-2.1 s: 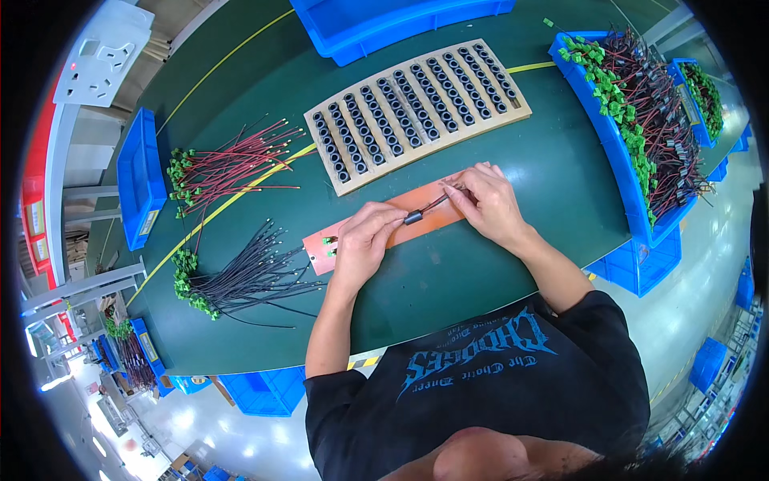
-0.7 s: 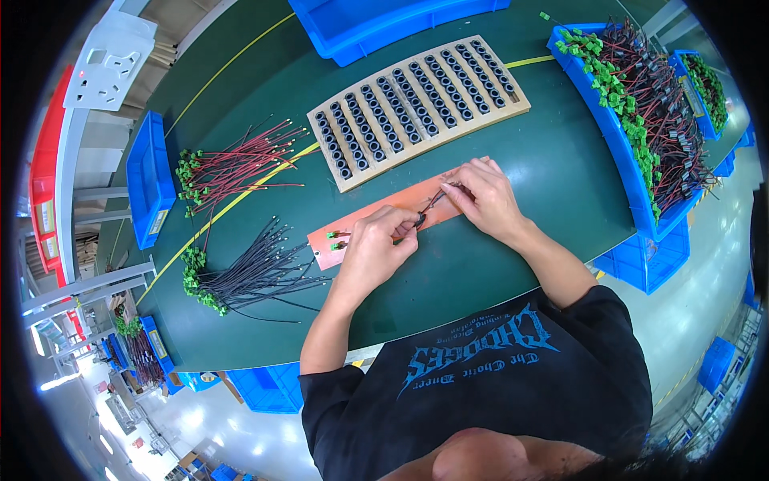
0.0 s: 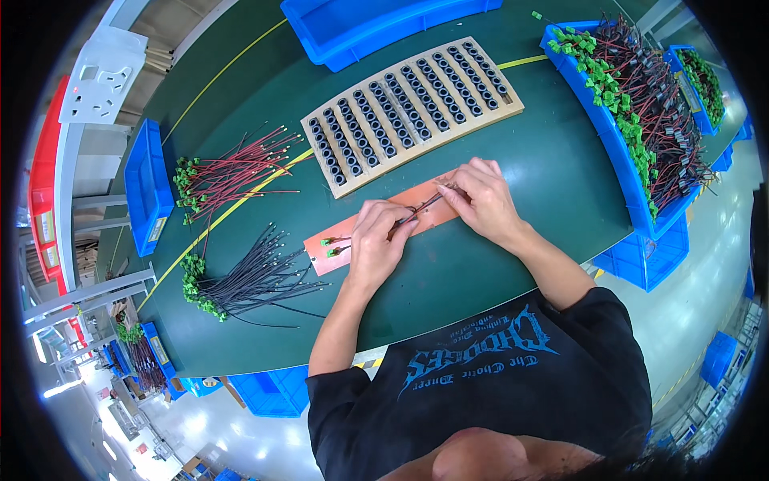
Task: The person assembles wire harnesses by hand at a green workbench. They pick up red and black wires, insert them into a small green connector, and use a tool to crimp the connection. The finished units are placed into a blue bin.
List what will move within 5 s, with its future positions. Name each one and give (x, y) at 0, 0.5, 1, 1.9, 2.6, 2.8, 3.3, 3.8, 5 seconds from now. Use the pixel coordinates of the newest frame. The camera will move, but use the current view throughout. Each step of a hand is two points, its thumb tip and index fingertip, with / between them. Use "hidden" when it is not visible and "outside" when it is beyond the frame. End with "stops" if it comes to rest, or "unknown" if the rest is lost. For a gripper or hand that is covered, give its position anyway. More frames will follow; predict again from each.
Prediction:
red and black wire harness with ferrite core: (410, 215) (414, 212) (448, 192) (427, 196) (409, 215) (410, 216) (415, 212) (413, 214) (414, 224)
left hand: (414, 224)/(407, 215) (414, 221)/(407, 216) (438, 196)/(438, 179) (446, 195)/(443, 194) (414, 223)/(405, 213) (414, 223)/(404, 217) (417, 220)/(409, 209) (412, 223)/(411, 205) (404, 228)/(399, 226)
right hand: (444, 191)/(454, 191) (454, 186)/(469, 192) (457, 185)/(475, 191) (451, 186)/(462, 188) (456, 184)/(469, 189) (458, 184)/(471, 189) (463, 183)/(477, 188) (461, 185)/(474, 189) (418, 229)/(433, 209)

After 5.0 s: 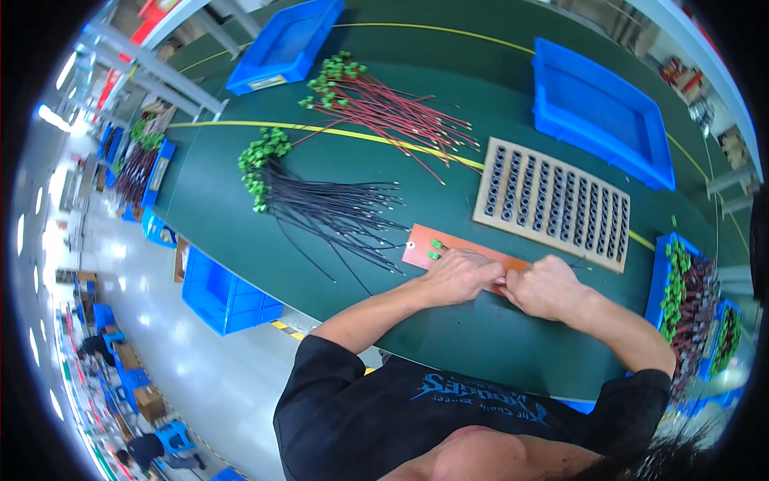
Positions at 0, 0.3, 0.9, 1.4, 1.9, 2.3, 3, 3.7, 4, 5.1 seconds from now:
red and black wire harness with ferrite core: (500, 284) (520, 261) (523, 280) (530, 297) (525, 297) (674, 387) (658, 389) hidden hidden hidden
left hand: (494, 281)/(492, 276) (493, 266)/(496, 261) (520, 298)/(537, 270) (525, 308)/(534, 299) (527, 302)/(532, 302) (523, 327)/(530, 311) (511, 320)/(516, 316) (515, 335)/(524, 329) (448, 281)/(465, 271) (307, 110)/(300, 99)
right hand: (506, 290)/(525, 285) (537, 263)/(552, 257) (569, 282)/(588, 233) (575, 278)/(557, 277) (564, 282)/(547, 286) (686, 385)/(677, 380) (658, 395)/(660, 408) (632, 287)/(638, 282) (619, 246)/(625, 244) (628, 239)/(629, 240)

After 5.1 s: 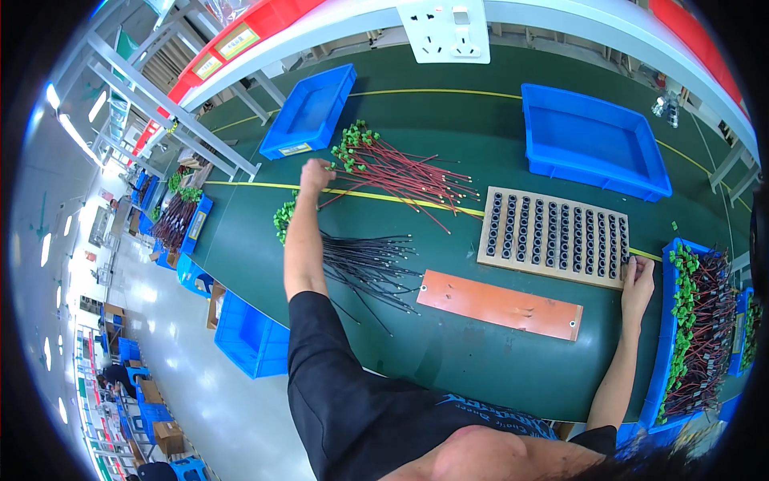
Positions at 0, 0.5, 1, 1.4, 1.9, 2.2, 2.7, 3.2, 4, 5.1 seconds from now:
red wire with green connector: (342, 173) (277, 152) (307, 286) (229, 205) (443, 255) (491, 311) (479, 317) (471, 316) (456, 315) (562, 319)
black wire with green connector: hidden hidden (321, 292) (253, 216) (404, 272) (485, 310) (481, 313) (473, 311) (453, 310) (557, 319)
black cylindrical ferrite core: (625, 260) hidden hidden hidden hidden (548, 324) (550, 327) (556, 310) (551, 314) (574, 316)
left hand: (335, 175)/(328, 165) (267, 155)/(267, 142) (305, 285)/(316, 281) (244, 203)/(248, 198) (431, 263)/(432, 256) (482, 315)/(483, 308) (500, 325)/(499, 320) (505, 322)/(503, 318) (522, 328)/(520, 318) (514, 331)/(517, 324)
right hand: (634, 259)/(636, 260) (635, 258)/(638, 259) (634, 257)/(637, 257) (638, 257)/(641, 255) (573, 293)/(570, 286) (529, 318)/(516, 314) (534, 319)/(542, 291) (560, 308)/(554, 283) (563, 311)/(555, 287) (586, 314)/(576, 299)

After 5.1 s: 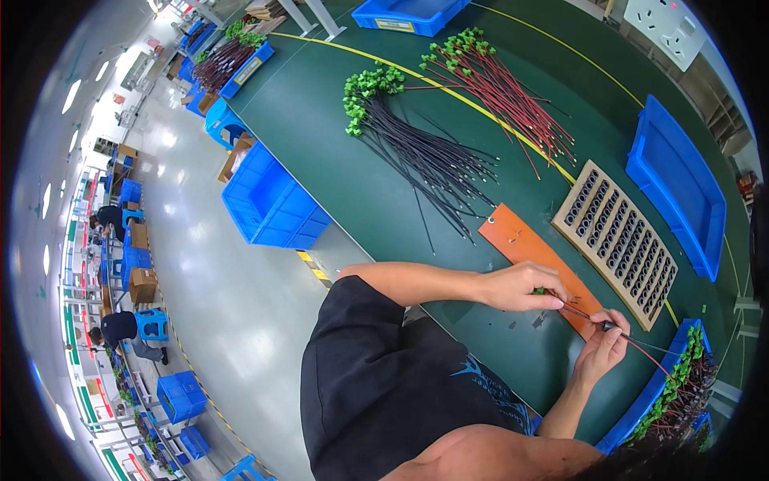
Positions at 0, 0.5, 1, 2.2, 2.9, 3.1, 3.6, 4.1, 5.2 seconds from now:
red wire with green connector: (598, 322) (598, 320) (601, 318) (558, 290) (564, 294) (564, 294) (562, 294) (568, 295) (565, 249)
black wire with green connector: (595, 320) (595, 318) (598, 314) (557, 282) (557, 280) (558, 280) (557, 280) (567, 279) (565, 249)
black cylindrical ferrite core: (608, 326) (607, 324) (599, 316) (541, 265) stops
left hand: (557, 310)/(560, 304) (548, 310)/(556, 296) (536, 295)/(549, 284) (497, 229)/(507, 223) (495, 248)/(504, 235) (496, 239)/(504, 232) (496, 236)/(505, 228) (508, 245)/(523, 238) (550, 239)/(559, 235)
right hand: (617, 330)/(614, 311) (615, 327)/(612, 308) (591, 315)/(603, 294) (536, 264)/(532, 249) (534, 260)/(530, 247) (535, 260)/(529, 248) (532, 259)/(528, 248) (543, 258)/(532, 249) (543, 256)/(536, 254)

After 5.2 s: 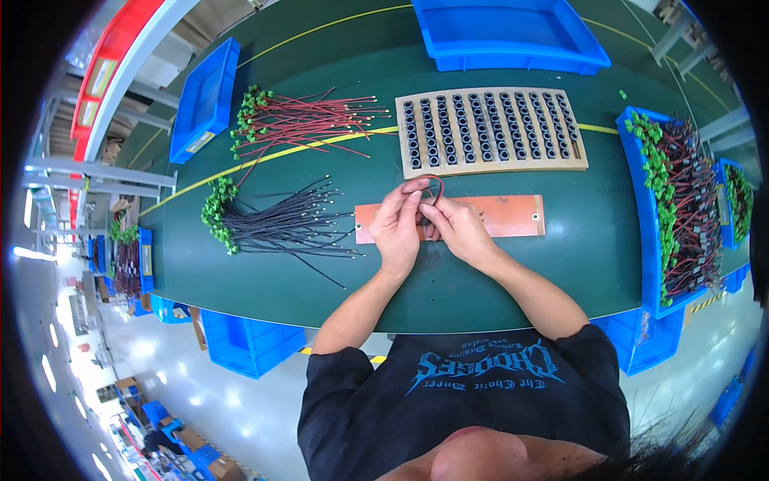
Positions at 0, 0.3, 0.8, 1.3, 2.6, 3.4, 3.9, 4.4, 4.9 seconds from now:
red wire with green connector: (437, 186) (419, 209) (447, 178) (450, 178) (461, 204) (461, 207) (461, 206) (464, 209) (454, 200)
black wire with green connector: (437, 186) (419, 209) (446, 176) (449, 176) (461, 204) (461, 207) (461, 206) (464, 209) (454, 200)
black cylindrical ferrite core: (425, 218) (442, 208) (470, 192) (469, 193) (462, 196) (461, 199) (459, 202) (461, 204) (455, 202)
left hand: (414, 195)/(418, 184) (421, 193)/(425, 183) (422, 189)/(426, 182) (429, 192)/(431, 185) (440, 207)/(441, 202) (443, 212)/(441, 207) (448, 213)/(445, 210) (450, 213)/(447, 217) (449, 211)/(441, 213)
right hand: (425, 210)/(421, 213) (438, 234)/(438, 221) (468, 197)/(469, 185) (470, 195)/(467, 185) (473, 194)/(477, 187) (472, 202)/(477, 195) (469, 205)/(470, 194) (472, 196)/(472, 186) (473, 200)/(466, 183)

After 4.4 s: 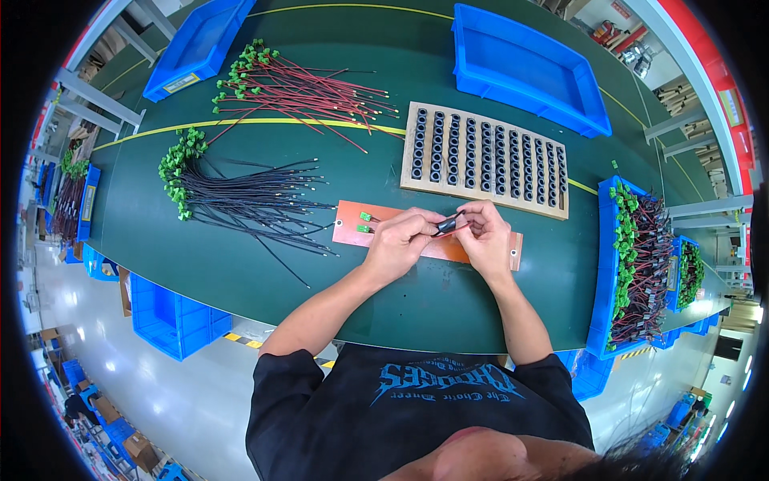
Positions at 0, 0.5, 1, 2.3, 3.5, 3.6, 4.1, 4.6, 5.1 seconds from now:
black cylindrical ferrite core: (446, 225) (441, 221) (447, 227) (441, 225) (428, 232) (429, 232) (431, 233) (441, 238) (438, 243)
left hand: (434, 231)/(429, 234) (433, 228)/(425, 229) (432, 234)/(432, 234) (431, 236)/(427, 227) (448, 239)/(449, 239) (449, 239)/(449, 239) (453, 238)/(453, 238) (428, 239)/(436, 227) (424, 249)/(432, 242)
right hand: (458, 220)/(460, 210) (459, 224)/(457, 205) (458, 220)/(464, 215) (464, 225)/(464, 221) (479, 225)/(472, 229) (479, 225)/(472, 228) (471, 228)/(467, 231) (480, 237)/(476, 234) (478, 240)/(479, 237)

